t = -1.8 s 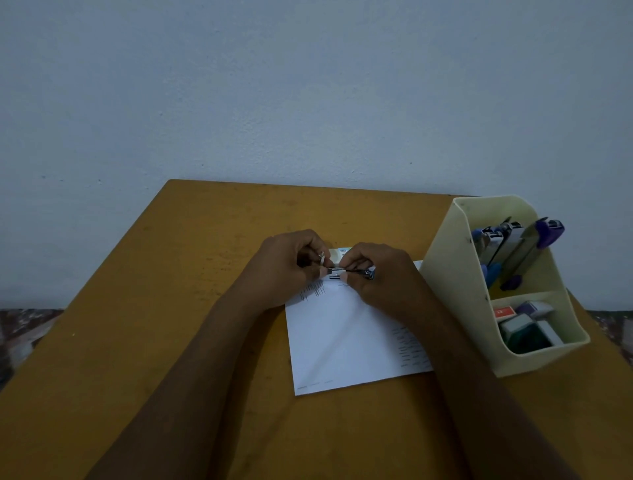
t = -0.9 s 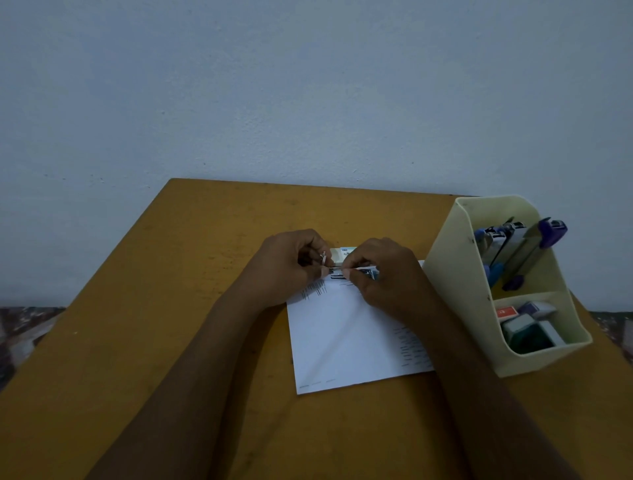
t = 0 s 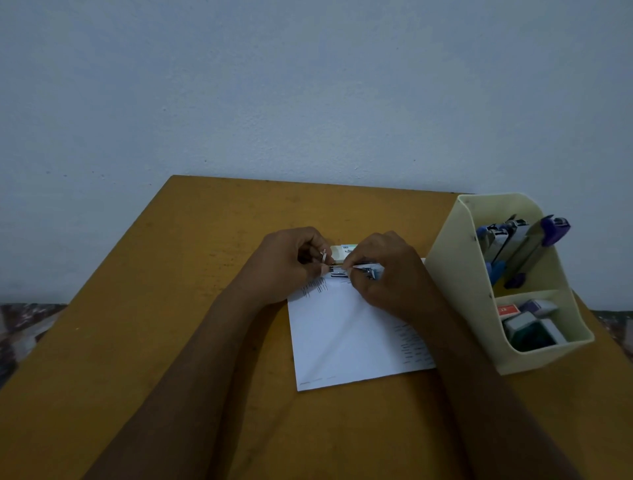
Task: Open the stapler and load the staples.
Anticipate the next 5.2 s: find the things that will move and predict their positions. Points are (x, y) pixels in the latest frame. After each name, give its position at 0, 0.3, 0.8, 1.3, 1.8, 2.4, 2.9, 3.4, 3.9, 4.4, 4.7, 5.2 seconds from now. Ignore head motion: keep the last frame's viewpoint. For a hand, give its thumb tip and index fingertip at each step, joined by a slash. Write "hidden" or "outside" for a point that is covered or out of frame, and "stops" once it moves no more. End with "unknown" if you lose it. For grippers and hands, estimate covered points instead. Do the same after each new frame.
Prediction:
light blue stapler: (337, 271) (337, 270) (324, 269) (322, 269) (327, 270) (334, 272) (332, 269) stops
strip of staples: (324, 256) (324, 256) (321, 262) (318, 269) (318, 268) hidden hidden hidden hidden hidden hidden hidden
left hand: (325, 268)/(327, 257) (325, 267)/(327, 257) (314, 253)/(326, 255) (314, 252)/(326, 255) (314, 254)/(326, 256) (320, 258)/(327, 257) stops
right hand: (352, 266)/(343, 266) (347, 263)/(353, 266) (327, 260)/(352, 265) (323, 257)/(352, 258) (332, 259)/(351, 266) (348, 279)/(339, 266) (348, 272)/(341, 266) (345, 277)/(343, 269) (341, 275)/(339, 270) (347, 272)/(339, 270) (341, 273)/(337, 271) (342, 277)/(339, 265)

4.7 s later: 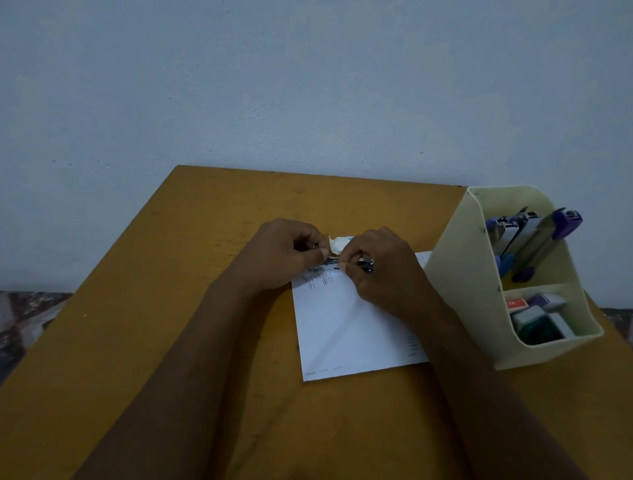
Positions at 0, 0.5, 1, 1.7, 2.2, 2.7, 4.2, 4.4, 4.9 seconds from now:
right hand: (346, 265)/(343, 263) (347, 268)/(344, 257) (343, 260)/(342, 248) (337, 263)/(331, 254) (339, 269)/(338, 258) (345, 270)/(342, 260) (348, 248)/(362, 260) (334, 257)/(358, 260) (332, 252)/(364, 246)

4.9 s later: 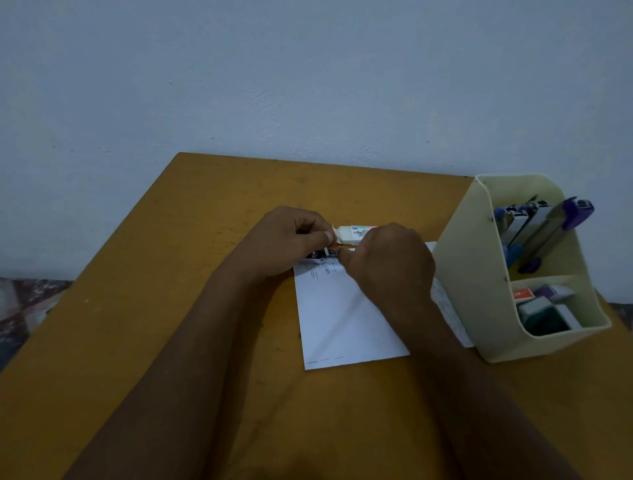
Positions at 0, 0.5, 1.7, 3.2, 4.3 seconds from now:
light blue stapler: (331, 253) (332, 254) (331, 255) (343, 256) (347, 254)
left hand: (327, 231)/(336, 239) (327, 232)/(335, 239) (323, 233)/(336, 238) (336, 238)/(334, 238) (336, 248)/(331, 243)
right hand: (335, 241)/(367, 235) (342, 246)/(355, 245) (344, 248)/(333, 248) (352, 262)/(359, 248) (364, 262)/(361, 250)

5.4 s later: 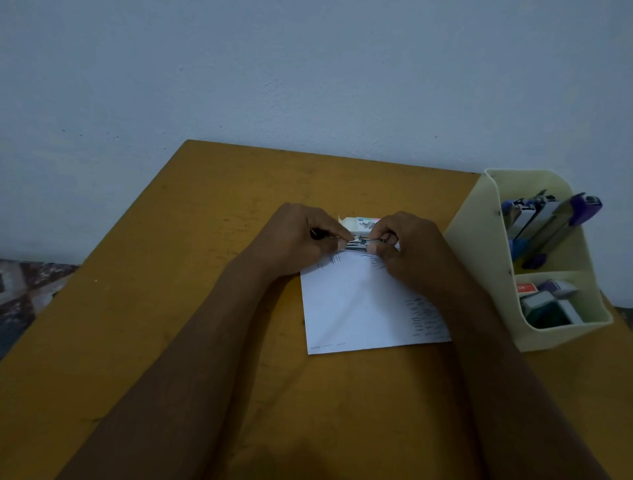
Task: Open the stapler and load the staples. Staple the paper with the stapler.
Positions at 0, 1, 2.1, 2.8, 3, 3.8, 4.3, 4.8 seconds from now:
light blue stapler: (353, 243) (347, 225) (303, 216) (289, 228) (285, 232) (316, 248) (328, 251) (334, 249)
white sheet of paper: (375, 294) (375, 294) (372, 291) (376, 281) stops
left hand: (341, 240)/(349, 230) (333, 220)/(324, 209) (305, 232)/(294, 228) (298, 244)/(295, 234) (296, 248)/(296, 235) (319, 259)/(311, 230) (351, 270)/(344, 236) (358, 253)/(339, 245)
right hand: (371, 247)/(372, 242) (375, 218)/(379, 204) (342, 239)/(347, 237) (356, 229)/(361, 228) (356, 228)/(362, 228) (358, 223)/(365, 224) stops

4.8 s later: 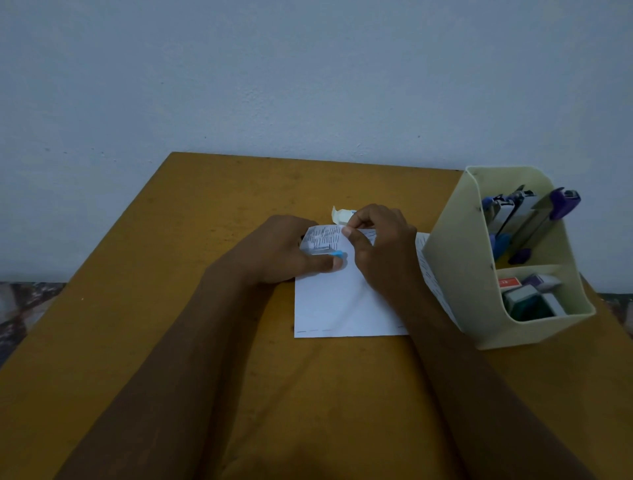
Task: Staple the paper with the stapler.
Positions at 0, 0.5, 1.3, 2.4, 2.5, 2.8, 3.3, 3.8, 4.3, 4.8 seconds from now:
left hand: (345, 256)/(327, 250) (344, 256)/(322, 256) (343, 259)/(330, 242) (342, 265)/(329, 245) (341, 265)/(328, 244) (337, 260)/(323, 244) (335, 253)/(321, 248) (338, 255)/(326, 240) (335, 256)/(317, 253) (332, 273)/(329, 241)

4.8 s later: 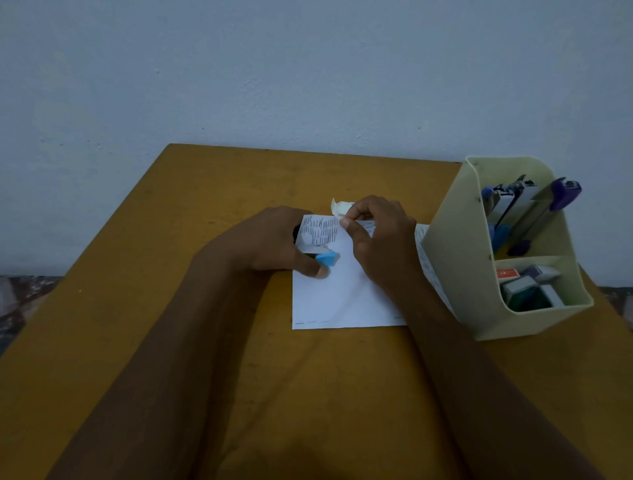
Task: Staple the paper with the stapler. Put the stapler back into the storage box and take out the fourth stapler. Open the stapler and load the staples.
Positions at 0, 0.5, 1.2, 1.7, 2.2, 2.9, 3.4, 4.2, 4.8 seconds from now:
light blue stapler: (315, 255) (278, 219) (317, 202) (466, 101) (613, 161) (548, 199) (545, 200) stops
purple stapler: (544, 216) (544, 216) (544, 216) (544, 216) (544, 216) (544, 216) (576, 191) (405, 165) (351, 209)
strip of staples: hidden hidden (378, 236) (520, 223) (624, 219) (625, 217) (626, 216) hidden hidden
left hand: (332, 265)/(329, 233) (291, 233)/(292, 207) (323, 215)/(312, 183) (461, 135)/(447, 71) (598, 178)/(602, 129) (543, 207)/(546, 168) (594, 168)/(575, 152) (403, 169)/(388, 170) (352, 212)/(355, 215)
right hand: (345, 218)/(352, 219) (343, 234)/(344, 223) (368, 236)/(358, 234) (550, 191)/(526, 198) (580, 218)/(585, 201) (559, 228)/(563, 201) (571, 222)/(580, 197) (416, 168)/(436, 133) (370, 205)/(366, 201)

